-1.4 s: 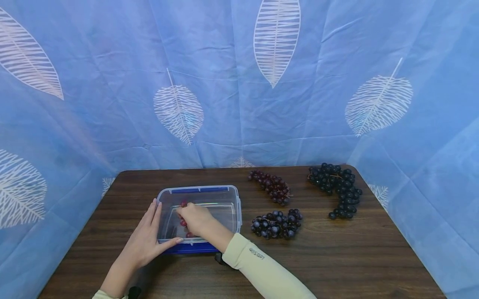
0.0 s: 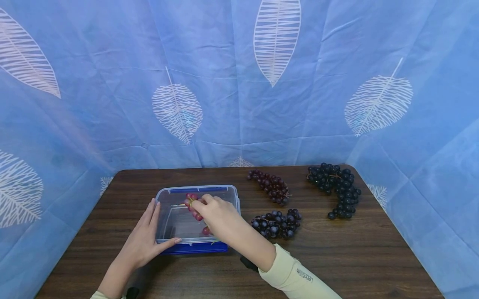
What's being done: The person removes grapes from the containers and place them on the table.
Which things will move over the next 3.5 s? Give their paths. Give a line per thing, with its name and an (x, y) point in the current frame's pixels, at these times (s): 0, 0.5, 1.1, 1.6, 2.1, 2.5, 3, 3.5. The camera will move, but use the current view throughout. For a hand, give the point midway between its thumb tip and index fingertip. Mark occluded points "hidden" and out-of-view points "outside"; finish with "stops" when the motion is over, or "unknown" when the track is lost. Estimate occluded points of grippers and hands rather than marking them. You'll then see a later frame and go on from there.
bunch of light red grapes: (198, 213) (221, 215) (249, 229) (277, 240) (308, 236) (329, 236) (344, 235) (349, 235)
right hand: (205, 214) (226, 216) (255, 232) (282, 243) (315, 239) (334, 235) (351, 237) (356, 235)

